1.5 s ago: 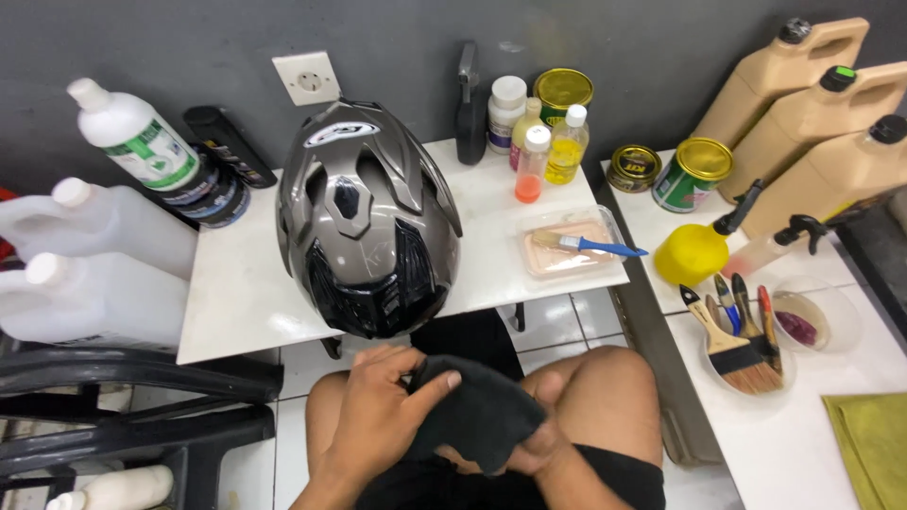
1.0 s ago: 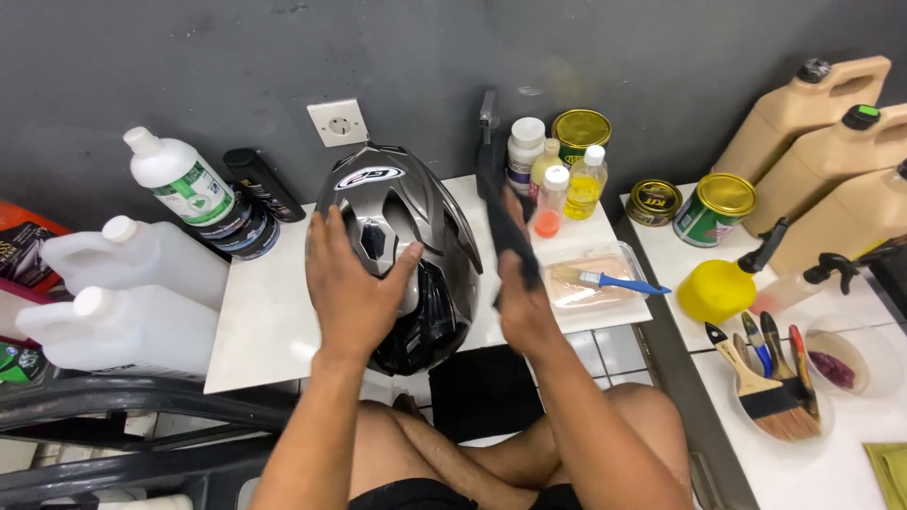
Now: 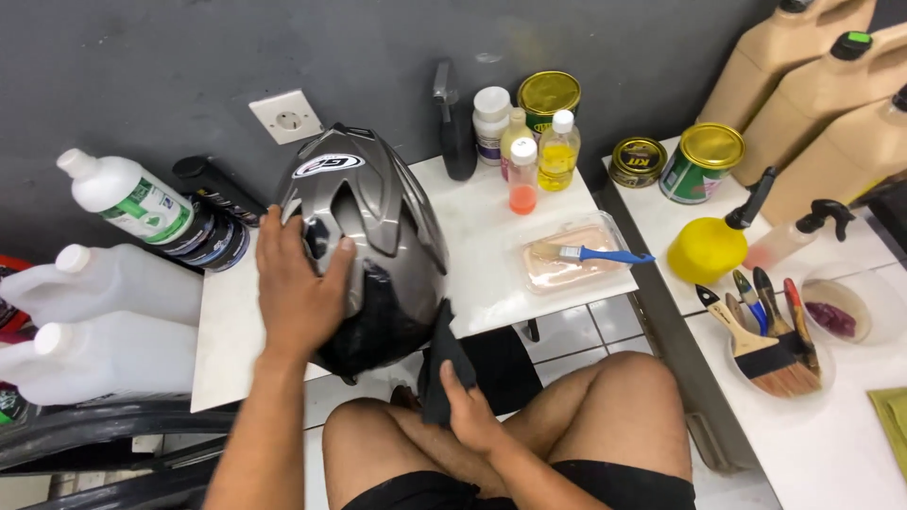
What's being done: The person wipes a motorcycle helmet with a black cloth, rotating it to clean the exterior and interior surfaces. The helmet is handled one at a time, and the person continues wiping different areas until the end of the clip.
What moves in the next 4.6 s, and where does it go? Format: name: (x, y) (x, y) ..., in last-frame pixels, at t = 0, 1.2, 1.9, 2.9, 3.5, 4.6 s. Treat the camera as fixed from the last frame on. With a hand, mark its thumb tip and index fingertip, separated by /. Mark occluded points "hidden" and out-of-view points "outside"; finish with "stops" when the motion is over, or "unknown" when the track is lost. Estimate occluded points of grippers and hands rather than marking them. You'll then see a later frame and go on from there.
gray motorcycle helmet: (363, 248) (362, 251) (363, 237) (351, 229) stops
black cloth: (444, 366) (447, 238) (455, 283) (362, 274) (330, 279) (358, 255)
left hand: (346, 243)/(297, 218) (340, 256)/(301, 220) (343, 234)/(301, 211) (255, 228)/(300, 202) (208, 240)/(271, 189) (253, 236)/(282, 195)
right hand: (450, 356)/(428, 357) (458, 211)/(453, 226) (444, 295)/(443, 283) (316, 322)/(340, 247) (300, 326)/(294, 268) (345, 285)/(329, 243)

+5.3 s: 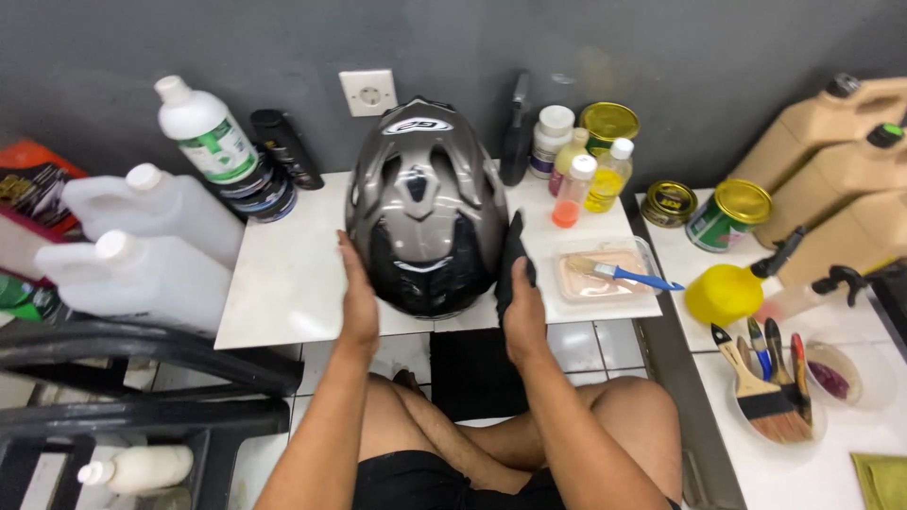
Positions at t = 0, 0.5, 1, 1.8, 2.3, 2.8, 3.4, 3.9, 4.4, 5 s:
gray motorcycle helmet: (425, 208) (426, 203) (431, 201) (431, 201) (427, 191) (424, 192) (419, 228) (456, 240) (456, 244) (446, 224)
black cloth: (510, 266) (466, 220) (425, 322) (477, 391) (453, 129) (397, 230) (515, 183) (490, 324) (561, 274) (595, 189)
left hand: (341, 242)/(340, 226) (340, 261)/(347, 236) (344, 279)/(356, 249) (519, 451)/(514, 393) (498, 285)/(487, 214) (489, 281)/(484, 236) (379, 324)/(391, 291) (341, 208)/(333, 189) (399, 272)/(370, 263) (370, 264)/(411, 289)
right hand: (522, 244)/(520, 247) (440, 263)/(439, 224) (429, 352)/(408, 335) (531, 360)/(493, 378) (446, 93)/(451, 114) (382, 203)/(404, 210) (482, 145)/(486, 158) (489, 256)/(497, 274) (557, 229)/(549, 210) (624, 163)/(604, 145)

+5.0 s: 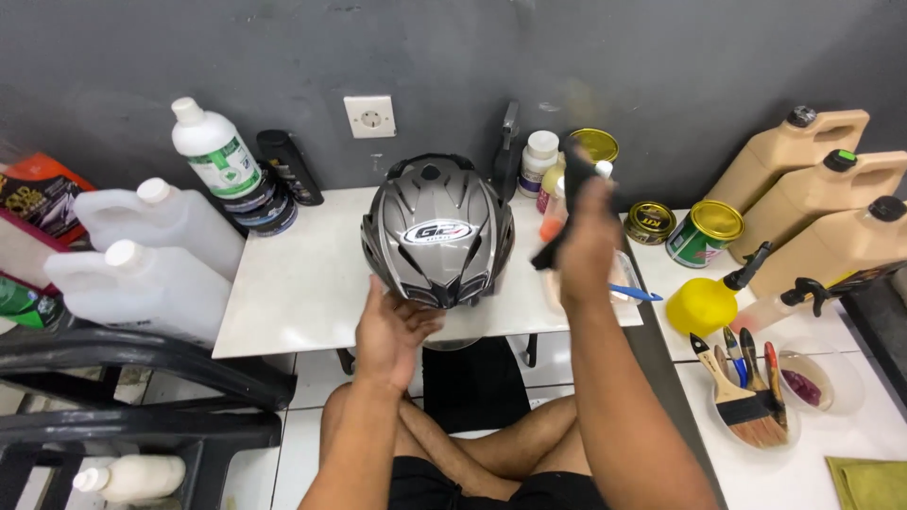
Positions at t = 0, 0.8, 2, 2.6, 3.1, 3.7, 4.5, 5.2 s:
black cloth: (570, 205) (417, 264) (466, 235) (471, 247) (525, 241) (486, 249) (483, 255) (455, 230)
left hand: (367, 274)/(405, 298) (374, 277)/(396, 276) (365, 264)/(388, 261) (361, 261)/(382, 260) (353, 264)/(382, 265) (433, 292)/(434, 280) (433, 285)/(434, 269) (424, 270)/(429, 254)
right hand: (593, 182)/(578, 167) (405, 310)/(385, 284) (438, 279)/(433, 241) (469, 275)/(457, 252) (557, 208)/(544, 218) (479, 241)/(473, 226) (467, 261)/(462, 246) (452, 257)/(435, 229)

